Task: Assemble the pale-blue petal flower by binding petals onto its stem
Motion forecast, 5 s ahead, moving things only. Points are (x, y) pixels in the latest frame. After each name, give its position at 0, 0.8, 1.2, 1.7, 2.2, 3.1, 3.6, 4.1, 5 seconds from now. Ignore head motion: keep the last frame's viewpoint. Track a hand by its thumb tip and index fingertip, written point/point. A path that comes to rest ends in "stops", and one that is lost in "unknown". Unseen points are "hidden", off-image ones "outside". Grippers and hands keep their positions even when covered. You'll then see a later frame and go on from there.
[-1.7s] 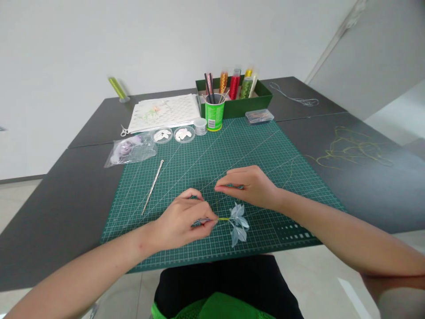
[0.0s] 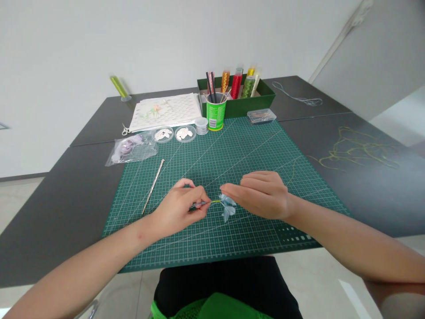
pale-blue petal flower with green stem: (226, 206) (230, 207) (209, 175) (218, 186) (232, 223) (217, 185) (213, 177) (234, 224) (218, 185)
left hand: (206, 203)/(205, 208) (205, 208)/(202, 215) (192, 183)/(191, 186) (200, 190)/(199, 193) (211, 219)/(210, 225) (196, 191)/(195, 196) (197, 183)/(195, 186) (212, 219)/(212, 224) (198, 194)/(196, 196)
right hand: (227, 194)/(225, 193) (218, 191)/(217, 194) (218, 214)/(214, 217) (226, 208)/(222, 206) (223, 189)/(221, 188) (219, 202)/(218, 206) (223, 213)/(217, 210) (229, 196)/(223, 192) (221, 201)/(217, 204)

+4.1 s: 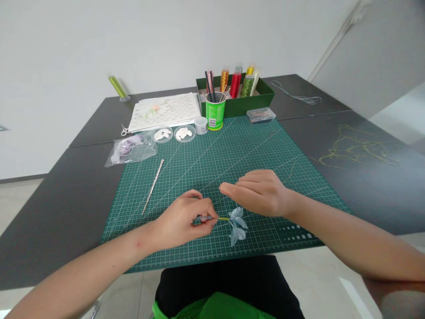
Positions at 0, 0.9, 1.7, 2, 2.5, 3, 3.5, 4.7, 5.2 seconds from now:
pale-blue petal flower with green stem: (235, 223) (219, 185) (227, 211) (238, 227) (235, 217) (212, 177) (219, 188) (222, 193) (213, 175)
left hand: (213, 219)/(212, 224) (198, 194)/(196, 196) (209, 206)/(208, 209) (214, 224)/(211, 229) (212, 215)/(205, 221) (192, 187)/(189, 192) (201, 191)/(200, 195) (200, 199)/(197, 204) (194, 183)/(192, 188)
right hand: (230, 195)/(223, 192) (221, 200)/(218, 203) (227, 203)/(223, 200) (226, 188)/(223, 187) (220, 190)/(221, 195) (219, 207)/(217, 208) (225, 215)/(220, 208) (218, 199)/(223, 203) (222, 209)/(217, 208)

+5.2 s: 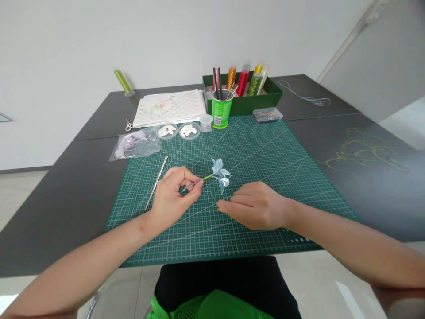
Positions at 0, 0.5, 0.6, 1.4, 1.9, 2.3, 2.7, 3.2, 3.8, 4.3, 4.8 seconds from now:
pale-blue petal flower with green stem: (218, 175) (237, 213) (240, 218) (225, 187) (223, 181) (231, 203) (243, 228) (222, 184) (220, 180) (234, 214) (243, 219)
left hand: (199, 181)/(197, 187) (215, 210)/(213, 214) (217, 215)/(215, 219) (203, 195)/(199, 201) (204, 187)/(202, 192) (212, 205)/(210, 211) (220, 224)/(218, 229) (202, 192)/(198, 197) (201, 186)/(199, 190) (212, 207)/(212, 211) (218, 218)/(215, 223)
right hand: (227, 208)/(222, 207) (235, 196)/(229, 193) (233, 193)/(229, 190) (221, 201)/(222, 203) (226, 218)/(222, 215) (230, 210)/(226, 208) (221, 195)/(223, 195) (215, 203)/(218, 209) (223, 211)/(222, 206) (231, 201)/(228, 200) (218, 190)/(221, 191)

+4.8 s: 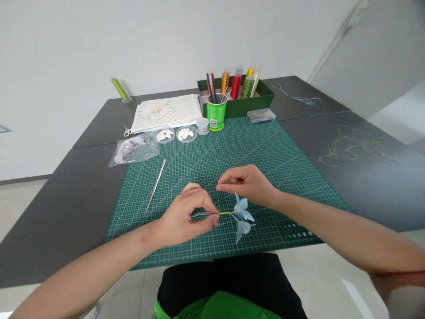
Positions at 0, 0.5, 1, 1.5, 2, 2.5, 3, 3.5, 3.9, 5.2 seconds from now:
pale-blue petal flower with green stem: (240, 215) (216, 177) (213, 173) (224, 192) (233, 207) (234, 210) (237, 211) (226, 195) (198, 159) (214, 168)
left hand: (217, 215)/(214, 220) (195, 185)/(193, 190) (194, 180)/(194, 185) (207, 196)/(206, 201) (213, 202)/(214, 203) (212, 204)/(217, 205) (213, 205)/(216, 207) (207, 199)/(210, 201) (195, 175)/(195, 170) (214, 184)/(214, 180)
right hand: (216, 189)/(219, 190) (210, 200)/(213, 206) (216, 211)/(214, 210) (226, 202)/(223, 199) (229, 195)/(225, 192) (228, 195)/(225, 192) (227, 186)/(226, 185) (224, 174)/(223, 178) (221, 188)/(214, 189) (210, 181)/(210, 182)

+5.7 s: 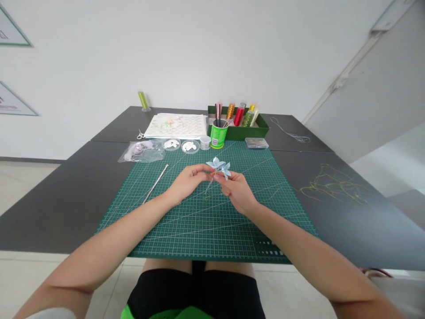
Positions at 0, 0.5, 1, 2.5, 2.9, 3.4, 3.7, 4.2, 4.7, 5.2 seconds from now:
pale-blue petal flower with green stem: (217, 169) (215, 170) (215, 170) (219, 189) (227, 202) (226, 190) (216, 172) (206, 165) (185, 145) (192, 148)
left hand: (212, 177)/(217, 174) (212, 181)/(213, 185) (211, 180)/(210, 185) (206, 184)/(205, 189) (210, 198)/(210, 202) (208, 188)/(207, 193) (199, 175)/(199, 178) (193, 168)/(195, 168) (175, 155)/(178, 156) (182, 159)/(185, 160)
right hand: (214, 175)/(214, 178) (212, 179)/(210, 181) (211, 177)/(212, 179) (219, 183)/(210, 181) (221, 173)/(214, 172) (218, 177)/(213, 177) (211, 186)/(208, 187) (206, 198)/(201, 199) unknown

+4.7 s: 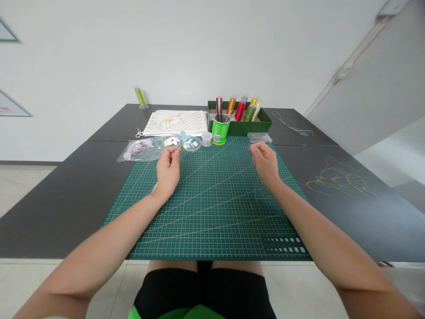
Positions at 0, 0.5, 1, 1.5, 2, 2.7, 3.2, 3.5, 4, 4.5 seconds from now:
pale-blue petal flower with green stem: (187, 142) (195, 145) (211, 158) (211, 158) (222, 186) (235, 194) (215, 162) (214, 161) (217, 167) (227, 191)
left hand: (177, 152)/(180, 153) (184, 156)/(188, 158) (199, 168)/(202, 169) (199, 168)/(201, 169) (208, 181)/(207, 185) (216, 190)/(215, 194) (199, 168)/(200, 171) (198, 167)/(199, 171) (202, 170)/(202, 173) (216, 184)/(213, 188)

